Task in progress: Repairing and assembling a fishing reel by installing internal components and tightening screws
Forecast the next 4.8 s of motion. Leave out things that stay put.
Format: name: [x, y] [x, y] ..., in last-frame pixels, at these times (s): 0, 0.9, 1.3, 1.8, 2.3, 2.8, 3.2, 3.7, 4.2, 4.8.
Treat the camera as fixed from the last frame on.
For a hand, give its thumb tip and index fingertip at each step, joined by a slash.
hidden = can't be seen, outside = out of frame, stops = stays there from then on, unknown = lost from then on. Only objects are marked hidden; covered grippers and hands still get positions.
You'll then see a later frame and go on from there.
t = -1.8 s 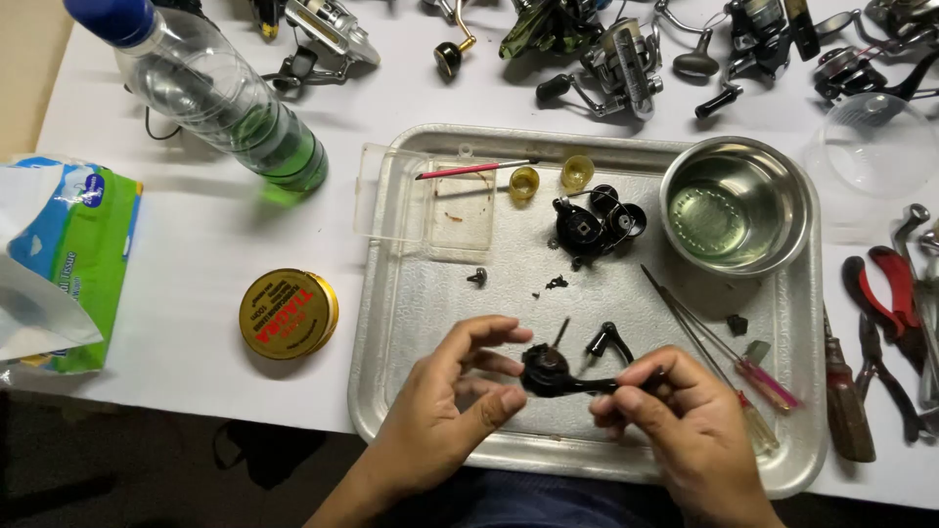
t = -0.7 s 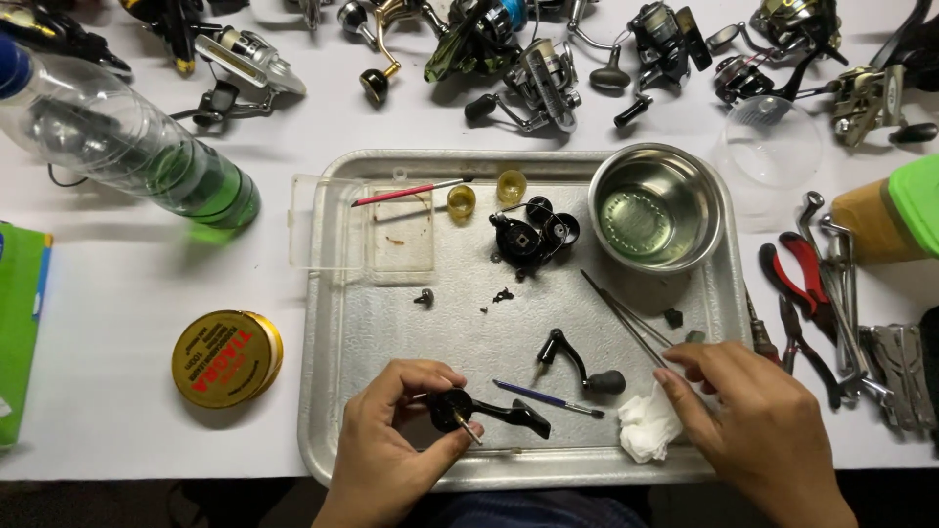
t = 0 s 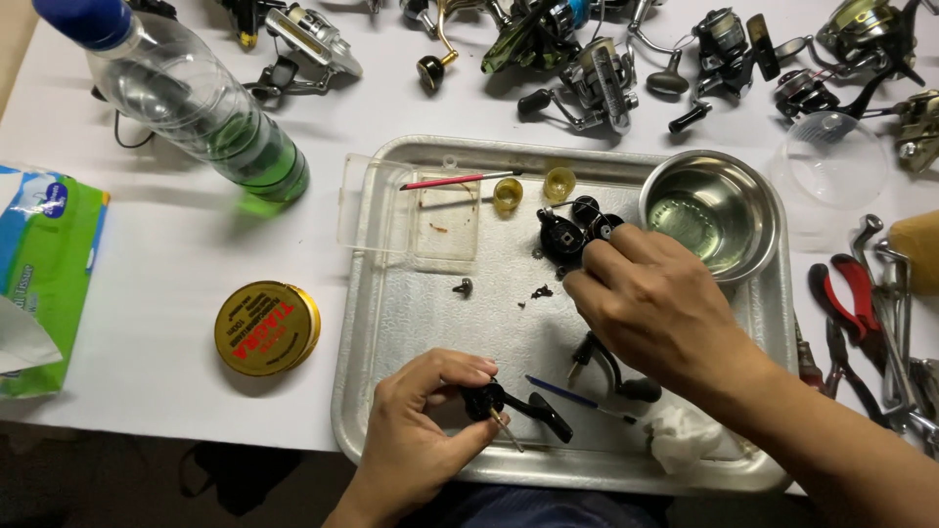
black fishing reel body with shaft: [490, 399] [490, 401] [490, 401] [490, 401] [490, 398] [490, 398] [480, 401] [487, 401] [506, 397] [514, 396]
tiny screw: [546, 287] [546, 287] [546, 287] [543, 299] [540, 354] [540, 389] [561, 456] [525, 424] [532, 412] hidden
left hand: [501, 414]/[487, 388] [504, 422]/[488, 390] [503, 419]/[487, 389] [500, 420]/[487, 388] [504, 419]/[489, 381] [514, 424]/[492, 379] [516, 423]/[476, 383] [516, 428]/[470, 389] [527, 416]/[495, 397] [528, 408]/[507, 399]
right hand: [592, 269]/[598, 294] [561, 276]/[574, 292] [577, 263]/[575, 267] [565, 288]/[569, 298] [541, 350]/[548, 343] [543, 392]/[550, 390] [563, 463]/[568, 451] [535, 422]/[532, 421] [537, 415]/[540, 416] [537, 410]/[545, 414]

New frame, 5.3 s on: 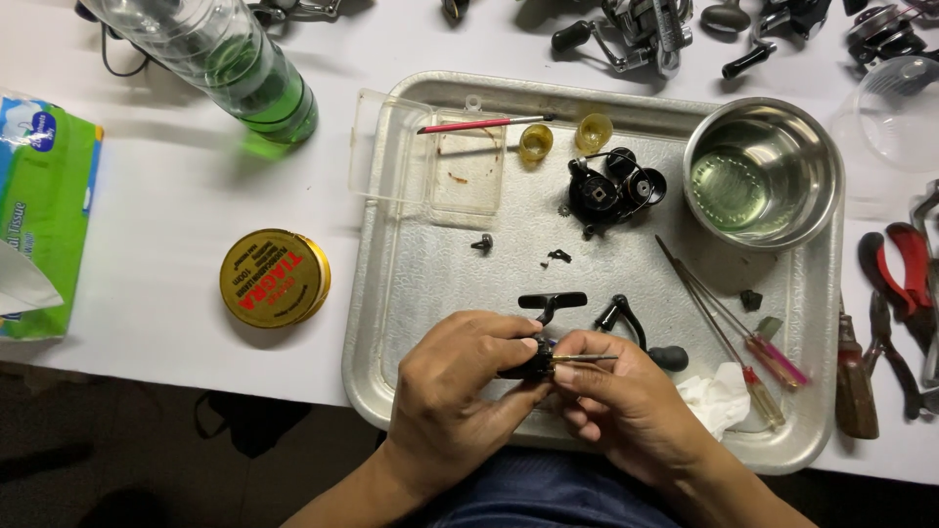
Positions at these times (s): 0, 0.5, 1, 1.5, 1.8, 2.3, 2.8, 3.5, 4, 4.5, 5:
black fishing reel body with shaft: [538, 355] [543, 351] [546, 354] [547, 355] [545, 354] [555, 355] [559, 361] [564, 369] [573, 375] [571, 363] [574, 366]
left hand: [552, 373]/[533, 358] [551, 366]/[537, 346] [547, 377]/[545, 349] [549, 375]/[542, 351] [547, 372]/[541, 348] [556, 371]/[546, 346] [563, 377]/[555, 360] [565, 384]/[561, 363] [577, 398]/[568, 377] [579, 383]/[561, 363] [578, 388]/[565, 375]
right hand: [554, 373]/[562, 373] [558, 364]/[564, 371] [563, 368]/[570, 375] [560, 373]/[565, 372] [560, 371]/[565, 372] [562, 374]/[565, 374] [569, 381]/[577, 375] [569, 382]/[583, 379] [574, 386]/[589, 376] [578, 379]/[590, 374] [580, 387]/[596, 379]

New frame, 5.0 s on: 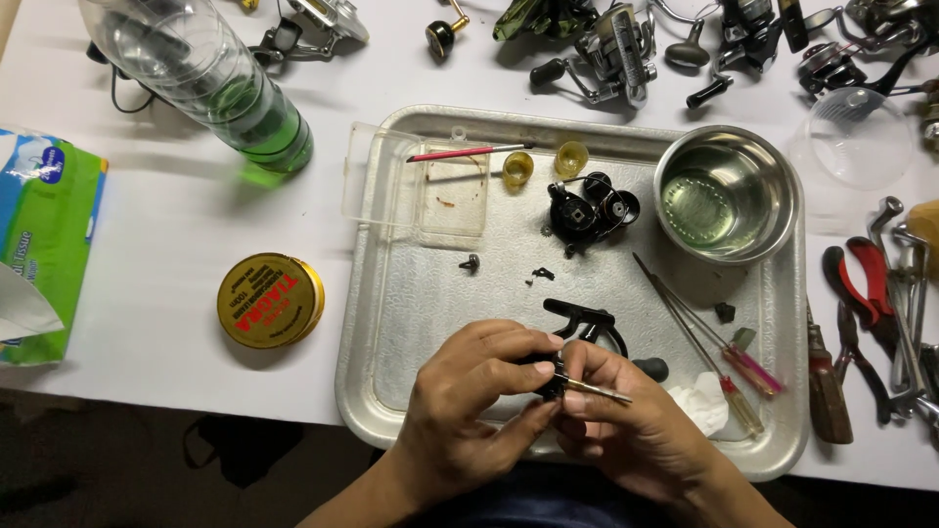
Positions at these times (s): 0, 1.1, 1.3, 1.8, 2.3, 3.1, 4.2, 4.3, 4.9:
black fishing reel body with shaft: [552, 374] [544, 355] [533, 352] [529, 349] [540, 347] [450, 314] [351, 323] [356, 325] [473, 343]
long screwdriver with red and clear handle: [700, 349] [700, 349] [700, 349] [700, 349] [700, 349] [700, 349] [547, 332] [541, 334] [628, 240]
tiny screw: hidden hidden [549, 370] [549, 367] [551, 360] [554, 348] hidden hidden [577, 300]
left hand: [556, 395]/[543, 383] [552, 377]/[536, 366] [546, 367]/[524, 352] [548, 369]/[519, 349] [551, 372]/[526, 341] [469, 330]/[436, 310] [343, 326]/[327, 302] [349, 328]/[334, 308] [484, 338]/[501, 321]
right hand: [562, 397]/[578, 389] [558, 384]/[564, 369] [555, 378]/[555, 364] [559, 378]/[553, 361] [599, 387]/[568, 364] [717, 355]/[722, 341] [564, 363]/[554, 352] [553, 361]/[550, 354] [583, 301]/[583, 295]

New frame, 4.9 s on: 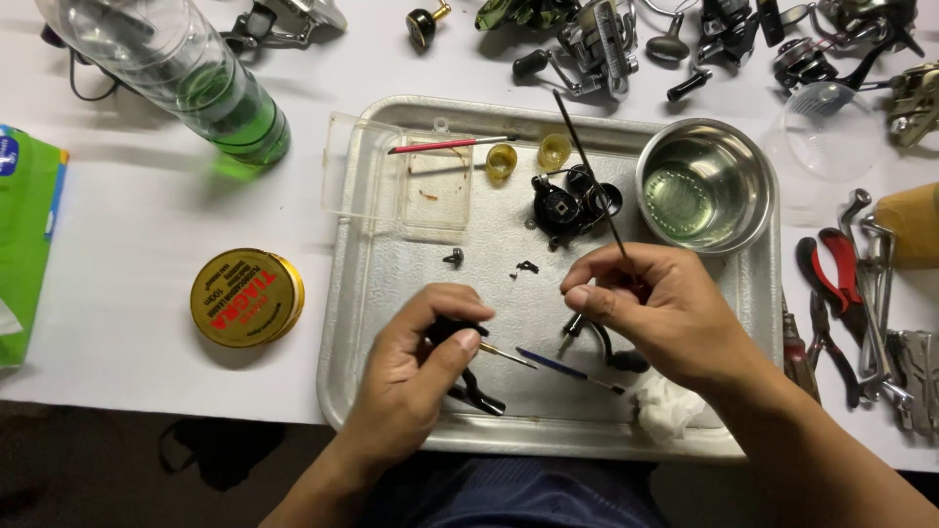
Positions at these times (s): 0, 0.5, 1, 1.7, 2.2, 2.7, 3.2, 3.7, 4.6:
black fishing reel body with shaft: [459, 340] [484, 345] [479, 348] [477, 347] [472, 344] [473, 339] [485, 337] stops
long screwdriver with red and clear handle: [613, 235] [576, 290] [629, 278] [663, 371] [659, 376] [656, 372] [654, 379] [657, 380] [668, 381]
tiny screw: [563, 295] [528, 333] [524, 335] [516, 326] [515, 326] [519, 326] [508, 336] stops
left hand: [471, 335]/[488, 317] [525, 337]/[525, 337] [519, 338]/[520, 341] [508, 327]/[507, 330] [506, 331]/[508, 328] [508, 333]/[518, 326] [480, 321]/[510, 299] [487, 326]/[514, 306] [494, 327]/[515, 308]
right hand: [569, 296]/[569, 290] [534, 339]/[533, 333] [657, 309]/[626, 293] [703, 395]/[701, 349] [695, 377]/[686, 366] [682, 387]/[676, 367] [688, 387]/[682, 369] [686, 392]/[681, 374] [697, 406]/[716, 378]

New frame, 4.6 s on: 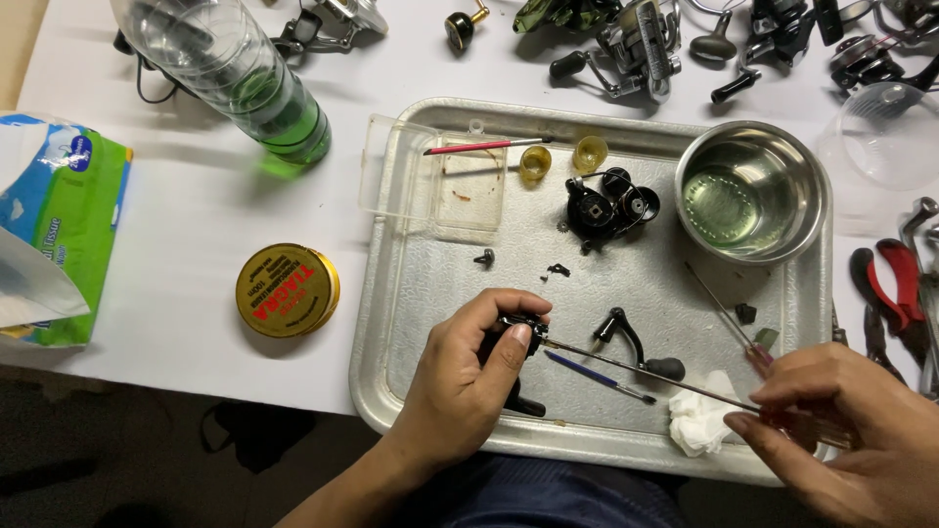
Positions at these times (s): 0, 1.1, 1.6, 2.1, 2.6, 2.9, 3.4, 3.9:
long screwdriver with red and clear handle: [704, 393] [691, 372] [692, 368] [688, 378] [667, 377] [660, 383] [647, 396] [651, 393]
right hand: [735, 421]/[757, 393] [731, 407]/[759, 363] [742, 381]/[743, 363] [748, 378]/[732, 398] [716, 403]/[687, 380] [697, 416]/[670, 380] [681, 424]/[643, 394] [679, 414]/[642, 394]

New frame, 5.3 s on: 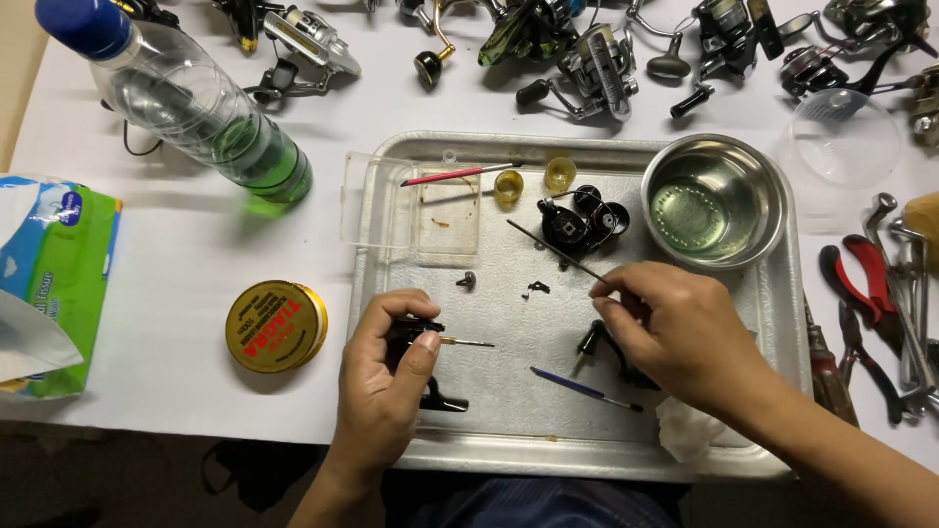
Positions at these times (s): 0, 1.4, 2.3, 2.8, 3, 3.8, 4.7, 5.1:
black fishing reel body with shaft: [418, 345] [503, 373] [508, 372] [509, 375] [509, 375] [507, 378] [504, 372] [505, 369]
long screwdriver with red and clear handle: [605, 282] [611, 314] [615, 315] [606, 313] [606, 313] [595, 315] [583, 334] [584, 334]
small black lever part: [538, 287] [531, 367] [533, 369] [534, 373] [534, 373] [526, 370] [517, 373] [517, 371]
left hand: [428, 336]/[433, 315] [495, 385]/[504, 349] [500, 377]/[513, 346] [509, 381]/[517, 350] [512, 381]/[519, 350] [506, 371]/[515, 357] [483, 349]/[500, 343] [489, 348]/[501, 342]
right hand: [603, 305]/[599, 299] [540, 381]/[550, 374] [545, 384]/[541, 368] [545, 379]/[544, 371] [544, 379]/[546, 371] [533, 379]/[538, 370] [529, 385]/[522, 371] [526, 384]/[522, 368]

